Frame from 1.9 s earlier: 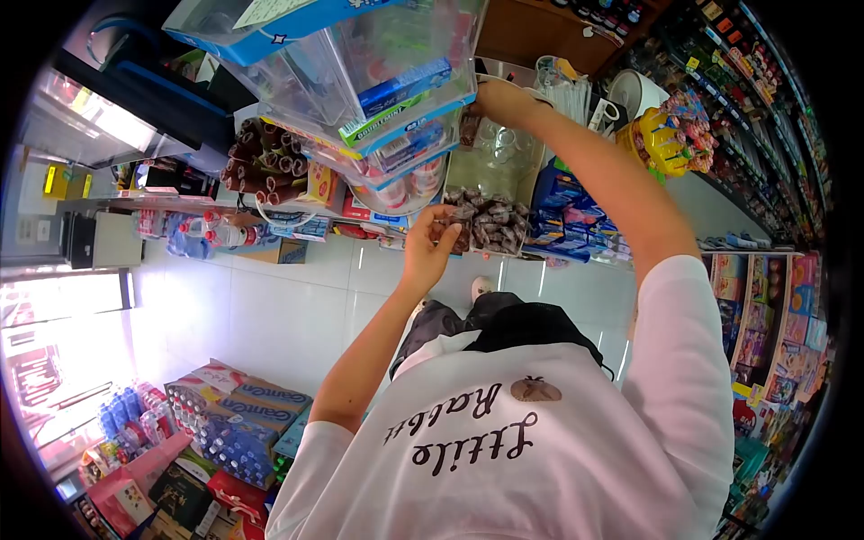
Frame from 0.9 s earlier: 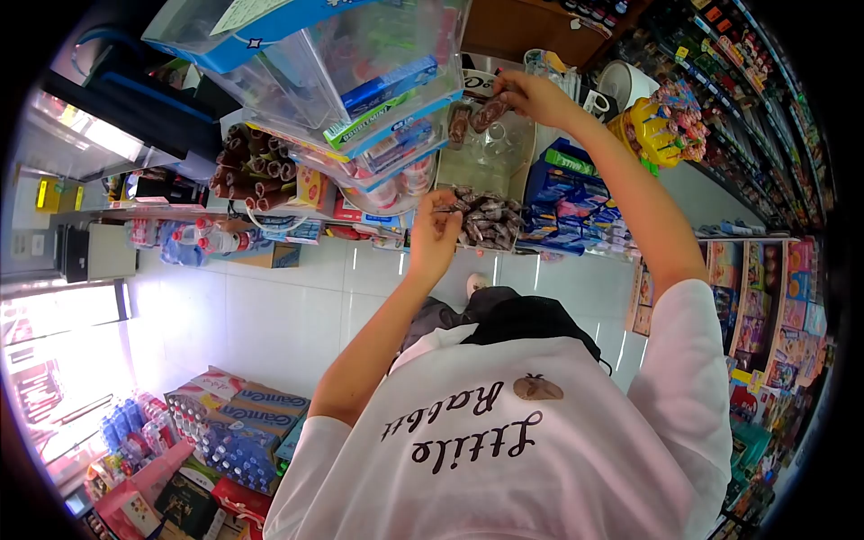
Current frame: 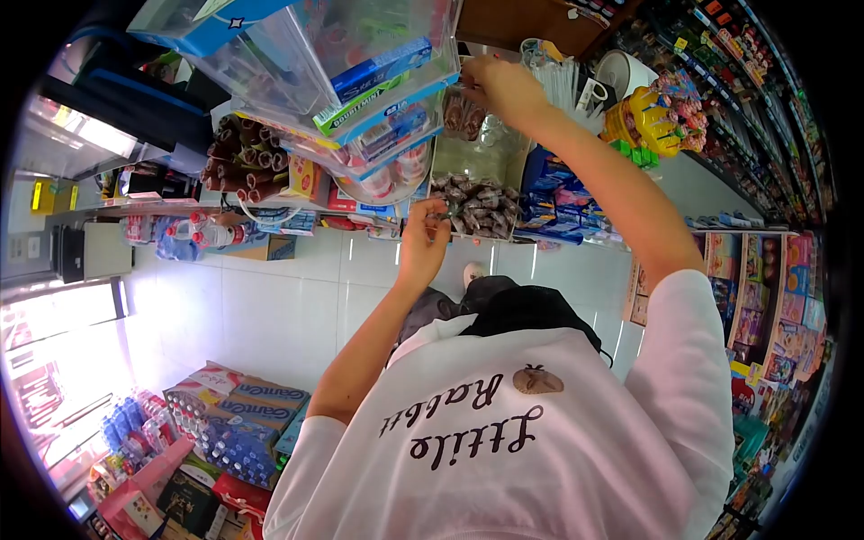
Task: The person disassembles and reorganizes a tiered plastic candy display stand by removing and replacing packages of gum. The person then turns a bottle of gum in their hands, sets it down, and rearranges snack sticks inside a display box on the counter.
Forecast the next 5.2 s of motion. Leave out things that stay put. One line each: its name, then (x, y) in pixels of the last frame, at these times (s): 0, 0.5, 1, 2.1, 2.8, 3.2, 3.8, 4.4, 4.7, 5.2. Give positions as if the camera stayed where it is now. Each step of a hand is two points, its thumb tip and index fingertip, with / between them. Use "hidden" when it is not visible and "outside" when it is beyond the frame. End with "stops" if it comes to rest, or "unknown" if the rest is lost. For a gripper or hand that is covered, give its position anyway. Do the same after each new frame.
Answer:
brown Dove chocolate bar: hidden hidden (474, 214) (488, 127) (486, 128) (494, 124) stops
brown Dove chocolate bar: hidden hidden hidden hidden hidden (521, 198) (513, 106) (517, 125) stops
left hand: (445, 224)/(441, 204) (461, 233)/(462, 215) (471, 235)/(464, 207) (458, 253)/(453, 226) (456, 195)/(457, 173) (483, 126)/(486, 112) (478, 146)/(485, 131) (473, 162)/(479, 144) (463, 218)/(465, 193) (462, 212)/(459, 198)
right hand: (469, 90)/(471, 78) (497, 198)/(493, 193) (496, 211)/(498, 204) (500, 106)/(496, 100) (500, 187)/(498, 180) (526, 151)/(530, 142) (530, 87)/(524, 81) (525, 98)/(526, 90) (491, 201)/(490, 186) (485, 184)/(488, 177)

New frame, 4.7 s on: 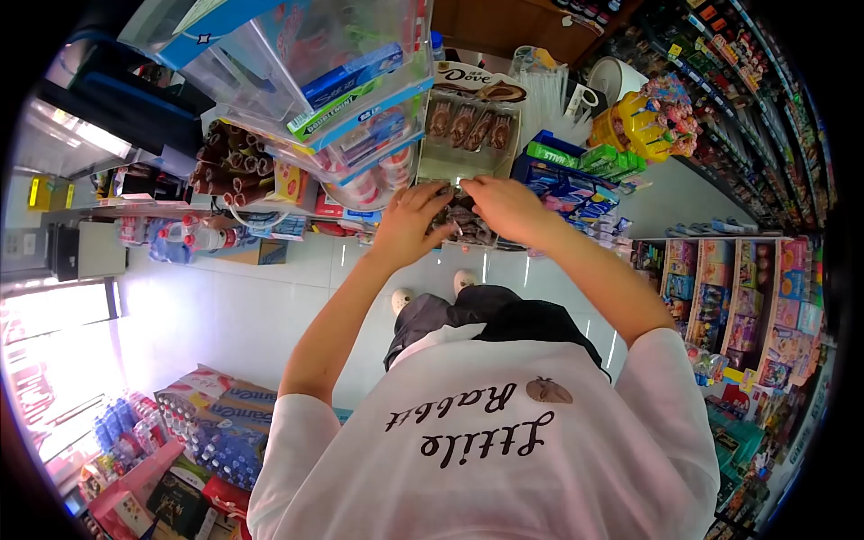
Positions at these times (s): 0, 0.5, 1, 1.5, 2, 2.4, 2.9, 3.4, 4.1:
tiered clear plastic gum display stand: (324, 97) (324, 97) (324, 97) (324, 97) (324, 97) (304, 104) (313, 100) (339, 88) (337, 94)
left hand: (446, 224)/(448, 199) (446, 218)/(443, 204) (435, 231)/(428, 215) (428, 256)/(426, 228) (404, 277)/(402, 239) (271, 250)/(248, 218) (255, 230)/(234, 191) (251, 146)/(216, 108) (316, 162)/(235, 121)
right hand: (474, 207)/(473, 192) (470, 190)/(473, 183) (458, 224)/(458, 191) (461, 230)/(459, 202) (452, 205)/(455, 192) outside outside (402, 63)/outside (376, 98)/(447, 9)

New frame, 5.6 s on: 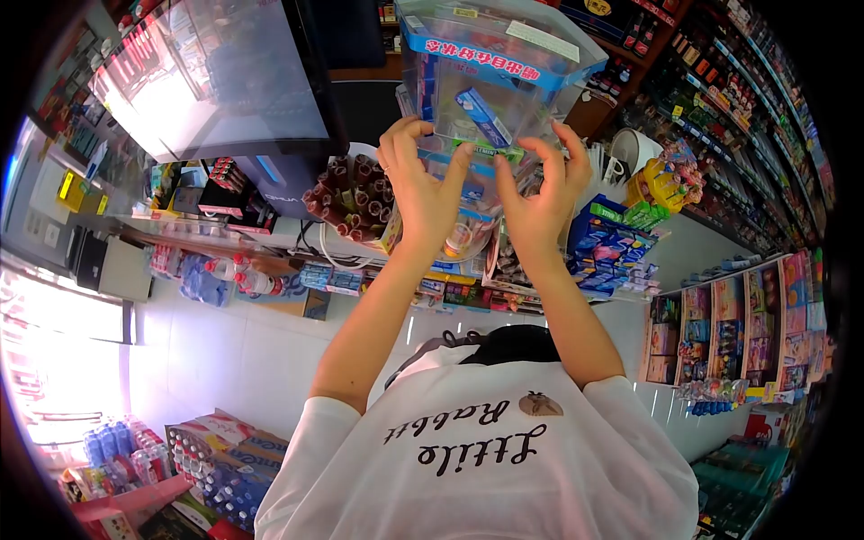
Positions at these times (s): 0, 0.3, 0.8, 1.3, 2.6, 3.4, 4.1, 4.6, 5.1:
clear hexagonal lid with blue rim: (502, 32) (502, 32) (496, 27) (528, 17) (359, 372) (368, 367) (402, 261) (418, 245) (418, 197)
blue gum pack with barcode: (483, 119) (483, 119) (483, 119) (483, 119) (483, 119) (482, 139) stops
left hand: (466, 154)/(430, 128) (466, 155)/(430, 129) (468, 154)/(432, 129) (477, 148)/(416, 103) (306, 409)/(334, 364) (316, 408)/(352, 348) (418, 225)/(413, 166) (435, 221)/(414, 150) (442, 188)/(442, 141)
right hand: (503, 163)/(524, 145) (530, 136)/(565, 112) (524, 78)/(536, 56) (583, 44)/(596, 19) (491, 83)/(480, 89) (470, 103)/(493, 123) (517, 190)/(525, 161) (522, 194)/(530, 162) (520, 379)/(523, 336)

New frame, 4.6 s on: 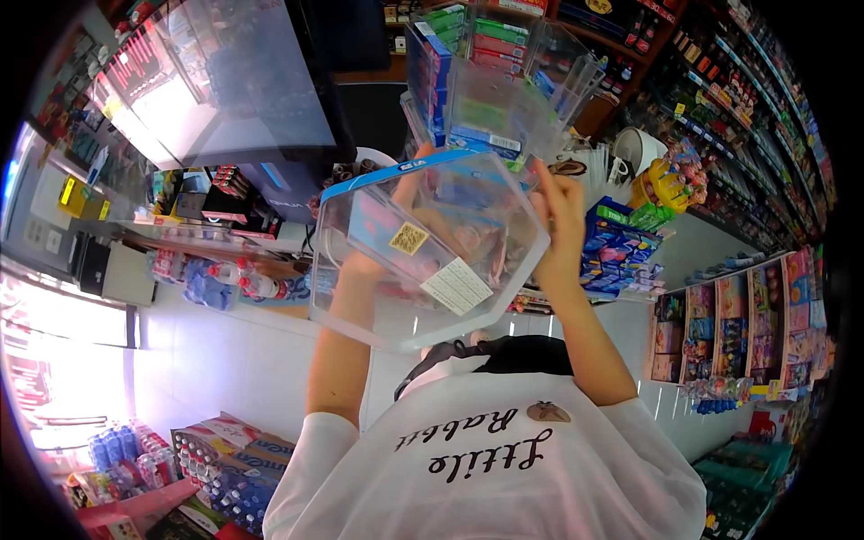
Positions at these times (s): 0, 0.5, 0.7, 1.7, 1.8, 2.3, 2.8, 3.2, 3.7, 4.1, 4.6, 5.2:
tiered clear plastic gum display stand: (483, 146) (489, 144) (489, 144) (488, 138) (486, 142) (494, 138) (491, 150) (496, 148) (505, 149) (510, 153) (509, 153) (504, 157)
clear hexagonal lid with blue rim: (427, 251) (430, 207) (576, 7) (506, 31) (505, 42) stops
left hand: (445, 228)/(422, 156) (457, 201)/(454, 150) (499, 32)/(500, 2) (462, 136)/(405, 79) (462, 138)/(407, 78) (492, 180)/(416, 118) (493, 203)/(478, 166) (500, 207)/(489, 164) (490, 198)/(465, 152) (496, 200)/(470, 155) (488, 194)/(437, 152) (491, 203)/(442, 164)
right hand: (532, 201)/(539, 168) (535, 391)/(540, 351) (698, 147)/(720, 107) (595, 111)/(575, 51) (598, 114)/(590, 36) (591, 102)/(621, 48) (547, 188)/(565, 160) (534, 190)/(563, 150) (521, 220)/(563, 164) (523, 226)/(560, 168) (562, 187)/(572, 150) (567, 168)/(568, 137)

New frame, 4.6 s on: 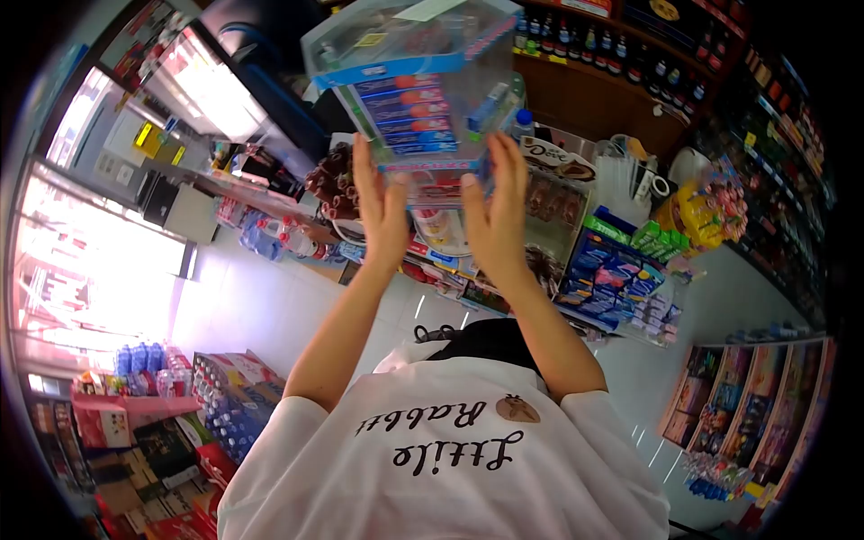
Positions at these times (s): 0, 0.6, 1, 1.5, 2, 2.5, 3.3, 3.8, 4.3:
left hand: (402, 180)/(363, 142) (395, 188)/(364, 151) (396, 203)/(358, 162) (371, 144)/(358, 113) (355, 113)/(365, 101) (361, 139)/(359, 124) (433, 203)/(402, 154) (424, 206)/(395, 160) (363, 156)/(345, 120)
right hand: (472, 176)/(496, 138) (488, 157)/(507, 125) (495, 139)/(517, 119) (383, 222)/(408, 176) (439, 221)/(462, 175) (460, 202)/(486, 156) (449, 179)/(476, 143) (454, 172)/(482, 134) (382, 205)/(404, 160)

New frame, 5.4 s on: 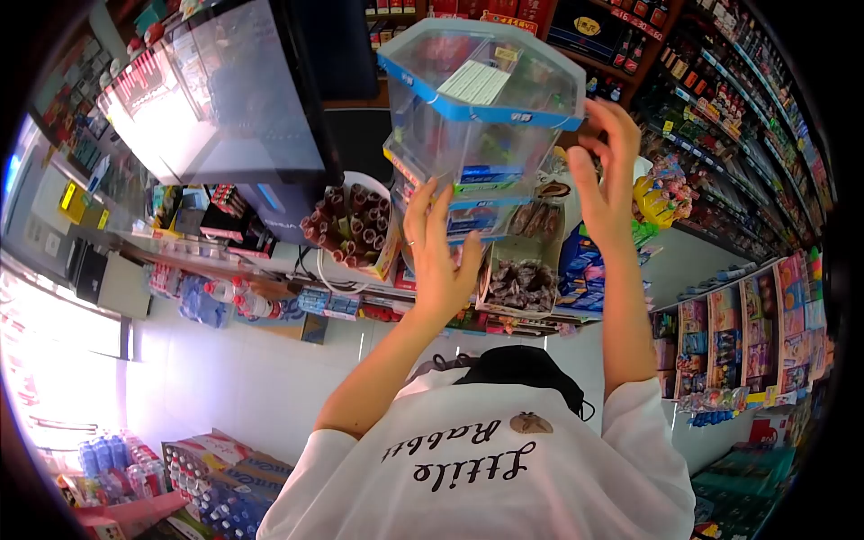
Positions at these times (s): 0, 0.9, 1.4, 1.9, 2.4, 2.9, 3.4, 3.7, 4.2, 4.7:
clear hexagonal lid with blue rim: (483, 73) outside (385, 154) (389, 384) (440, 362) (428, 367) (418, 368) (425, 363) (437, 353) (452, 344)
blue and pink Stride gum pack: hidden hidden (476, 43) outside (432, 78) (437, 84) (424, 142) (415, 152) (418, 161) (418, 161)
left hand: (467, 235)/(448, 191) outside (231, 405)/(260, 232) (317, 478)/(322, 423) (363, 416)/(377, 374) (353, 409)/(373, 372) (350, 409)/(367, 375) (357, 406)/(370, 369) (369, 396)/(384, 356) (380, 388)/(394, 348)
right hand: (578, 142)/(586, 117) (646, 48)/(644, 25) (473, 34)/(467, 10) outside (425, 76)/(409, 62) (411, 88)/(425, 76) (395, 70)/(429, 127) (371, 65)/(424, 131) (385, 51)/(427, 111) (463, 55)/(465, 30)

